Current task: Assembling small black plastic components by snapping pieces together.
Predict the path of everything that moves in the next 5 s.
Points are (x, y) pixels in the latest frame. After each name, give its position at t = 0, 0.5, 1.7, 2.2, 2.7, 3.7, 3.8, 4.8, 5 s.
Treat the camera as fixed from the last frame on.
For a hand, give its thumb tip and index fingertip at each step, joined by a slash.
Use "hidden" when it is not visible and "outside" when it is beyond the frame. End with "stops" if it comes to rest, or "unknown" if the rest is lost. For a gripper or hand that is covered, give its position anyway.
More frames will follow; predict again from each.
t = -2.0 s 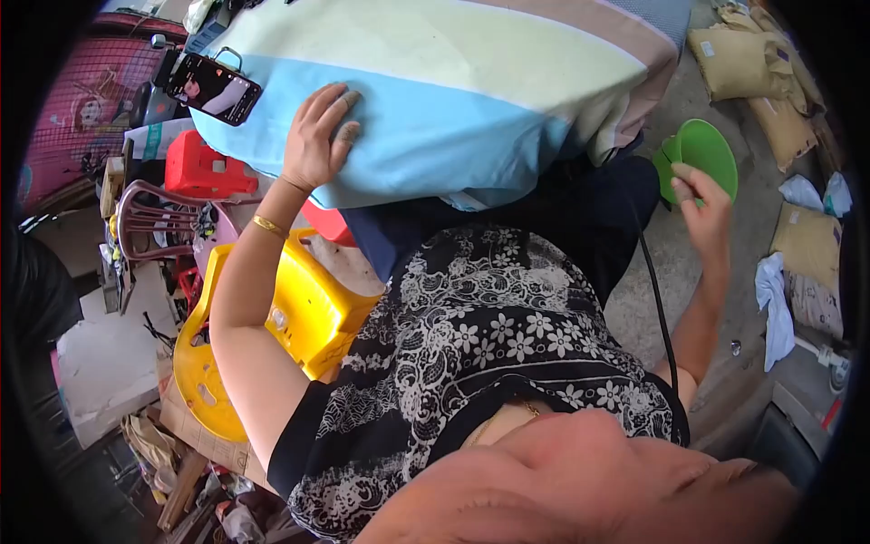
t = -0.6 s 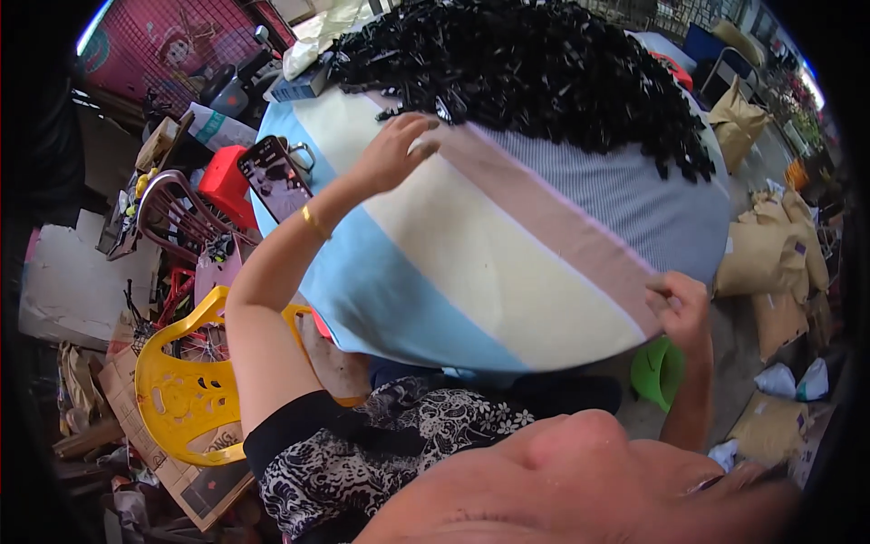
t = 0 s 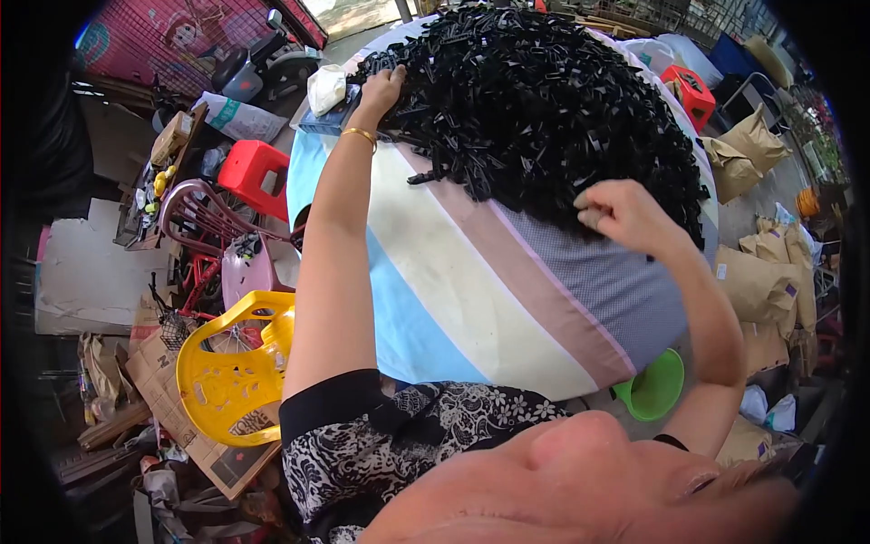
heap of black plastic parts: (537, 116) (513, 127) (507, 165) (527, 178) (530, 166) (532, 151) (515, 151) (514, 136) (514, 136)
crumpled white plastic bag: (326, 90) (326, 90) (326, 90) (326, 90) (326, 90) (326, 90) (326, 90) (325, 87) (375, 87)
small blue cardboard box: (326, 121) (326, 121) (326, 121) (326, 121) (326, 121) (326, 121) (326, 121) (342, 108) (347, 105)
left hand: (400, 67)/(391, 76) (378, 43)/(373, 49) (442, 119)/(451, 109) (501, 136)/(498, 128) (454, 58)/(439, 49) (449, 108)/(443, 111) (453, 114)/(449, 117) (338, 103)/(323, 96) (373, 103)/(355, 100)
right hand: (582, 217)/(581, 207) (485, 46)/(492, 33) (481, 104)/(489, 105) (532, 151)/(533, 141) (571, 149)/(567, 130) (574, 209)/(584, 199) (574, 211)/(584, 200) (591, 231)/(600, 222) (588, 231)/(596, 221)

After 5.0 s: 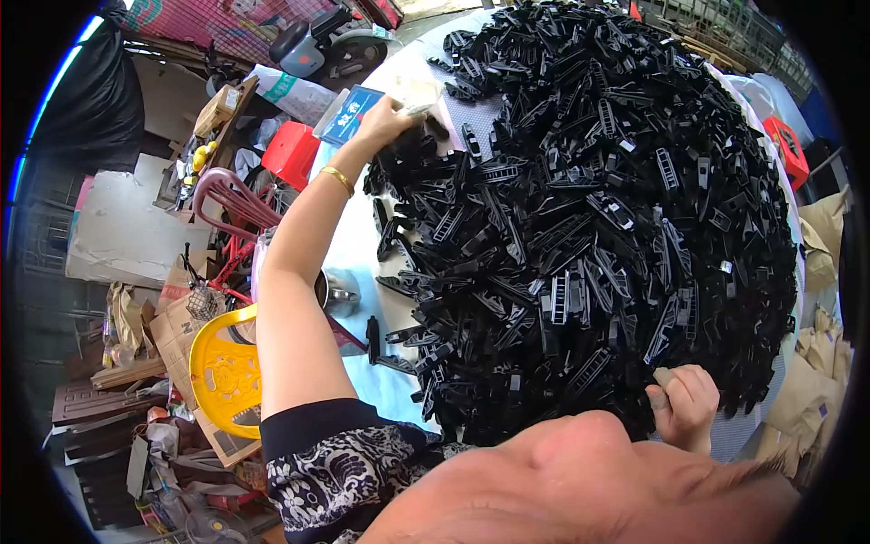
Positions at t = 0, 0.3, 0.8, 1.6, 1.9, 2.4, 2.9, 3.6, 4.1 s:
heap of black plastic parts: (591, 231) (591, 231) (591, 231) (591, 231) (591, 231) (591, 231) (604, 272) (602, 310) (623, 286)
crumpled white plastic bag: (416, 98) (347, 75) (348, 110) stops
left hand: (415, 117)/(395, 108) (351, 96)/(336, 92) (442, 89)/(420, 80) (414, 111)/(400, 115) (425, 125)/(396, 124) (403, 113)/(403, 113) (456, 153)/(466, 152) (533, 226)/(535, 214) (704, 259)/(672, 229)
right hand: (643, 391)/(659, 381) (644, 393)/(659, 385) (657, 415)/(670, 407) (698, 397)/(705, 389) (674, 417)/(685, 411) (668, 431)/(678, 430) (655, 421)/(665, 413) (751, 292)/(778, 274) (736, 256)/(741, 239)

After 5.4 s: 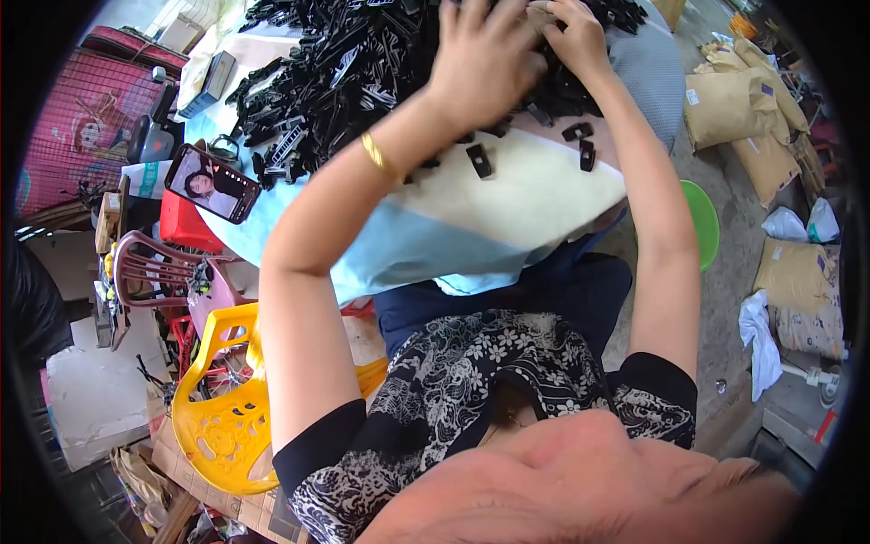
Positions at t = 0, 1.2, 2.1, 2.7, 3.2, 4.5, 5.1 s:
left hand: (539, 64)/(534, 24) (515, 314)/(524, 299) (471, 353)/(488, 333) (463, 137)/(471, 112) (490, 216)/(492, 188) (449, 166)/(452, 152) (461, 217)/(478, 193)
right hand: (535, 15)/(538, 6) (573, 146)/(587, 131) (524, 178)/(496, 163) (528, 171)/(529, 150) (524, 184)/(518, 160) (511, 176)/(506, 153) (524, 191)/(527, 171)

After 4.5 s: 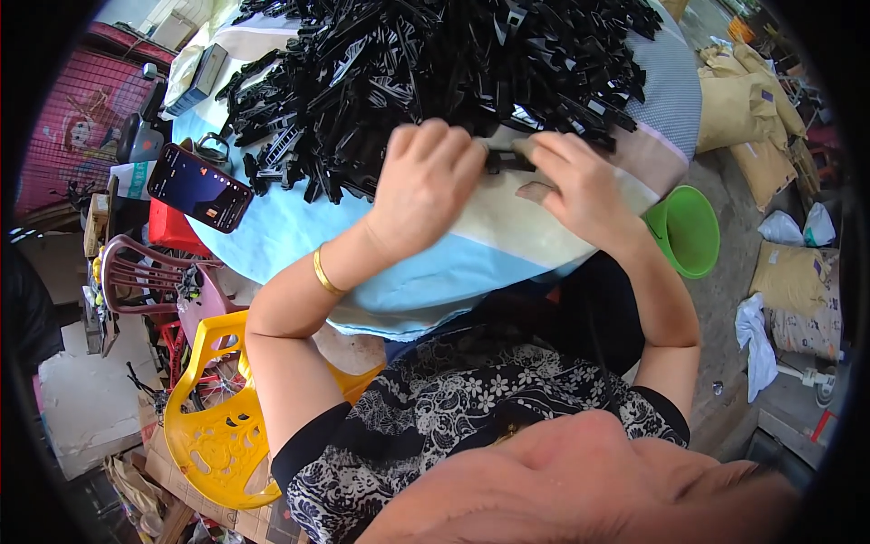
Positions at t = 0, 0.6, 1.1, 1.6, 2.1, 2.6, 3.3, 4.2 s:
long black plastic piece: hidden (501, 221) (500, 215) (508, 215) (511, 237) (517, 253) stops
long black plastic piece: hidden hidden hidden hidden hidden hidden (499, 216) (521, 213)
small black plastic clip: hidden (545, 189) (531, 213) (546, 212) (536, 234) (542, 249) stops
small black plastic clip: hidden (484, 166) (484, 166) (484, 166) (484, 166) (502, 175) (527, 190) (542, 212)
left hand: (470, 171)/(475, 156) (480, 227)/(498, 201) (474, 223)/(477, 203) (471, 227)/(472, 212) (477, 251)/(488, 222) (443, 195)/(454, 177) (467, 209)/(487, 188) (484, 245)/(502, 222)
right hand: (534, 184)/(530, 159) (548, 200)/(552, 180) (544, 228)/(540, 205) (553, 222)/(548, 202) (536, 252)/(537, 224) (530, 187)/(507, 163) (533, 209)/(536, 185) (552, 226)/(548, 203)

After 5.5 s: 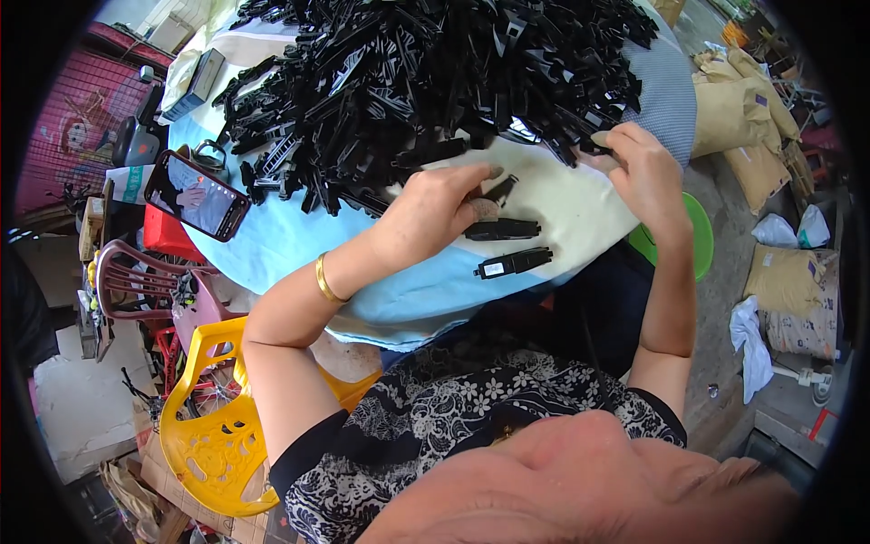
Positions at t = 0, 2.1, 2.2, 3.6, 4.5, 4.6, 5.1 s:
long black plastic piece: (498, 192) (511, 237) stops
long black plastic piece: hidden (483, 188) (479, 187) (506, 211) (508, 222) stops
small black plastic clip: hidden (570, 137) (568, 136) (579, 183) (535, 219) stops
left hand: (481, 205)/(485, 180) (486, 196)/(496, 174) (483, 192)/(493, 171) (485, 224)/(489, 198) (493, 173)/(513, 141) (494, 166)/(514, 138) (499, 197)/(506, 179)
right hand: (615, 164)/(600, 137) (581, 145)/(576, 127) (578, 146)/(574, 128) (593, 201)/(582, 178) (563, 133)/(555, 108) (561, 130)/(550, 103) (565, 115)/(556, 90)

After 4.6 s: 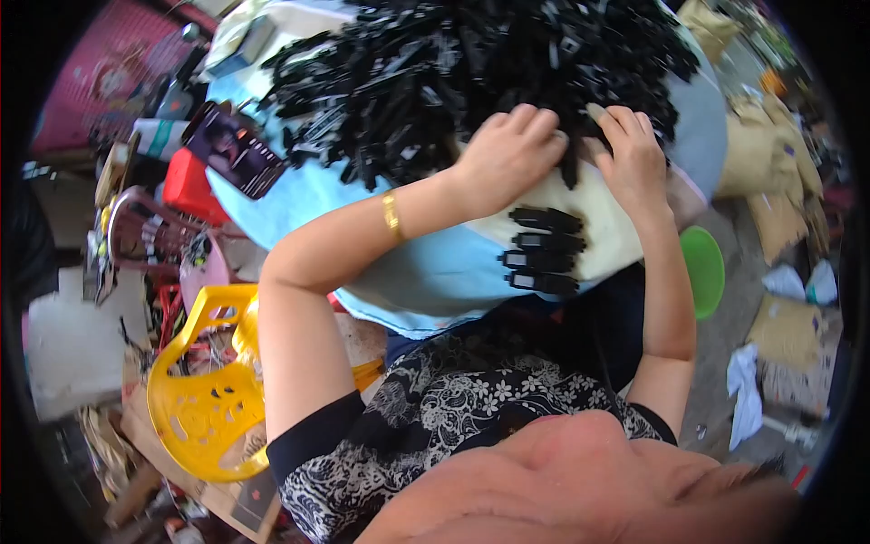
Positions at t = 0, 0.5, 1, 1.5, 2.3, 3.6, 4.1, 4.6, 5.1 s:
long black plastic piece: hidden hidden (516, 177) (519, 187) (540, 206) (542, 221) stops
long black plastic piece: hidden hidden hidden hidden hidden (539, 185) (544, 189) (551, 211) (551, 211)
small black plastic clip: hidden hidden (572, 171) (562, 161) (554, 208) (565, 221) (565, 221) (565, 221) hidden
left hand: (538, 170)/(561, 146) (538, 199)/(549, 183) (505, 200)/(515, 171) (489, 192)/(504, 152) (520, 215)/(519, 202) (520, 197)/(520, 176) (522, 201)/(524, 184) (530, 185)/(535, 145) (533, 202)/(542, 171)
right hand: (604, 147)/(598, 119) (609, 134)/(604, 109) (577, 187)/(577, 167) (564, 179)/(568, 162) (573, 211)/(564, 199) (586, 195)/(584, 177) (580, 193)/(568, 184) (578, 181)/(569, 164) (572, 148)/(565, 130)

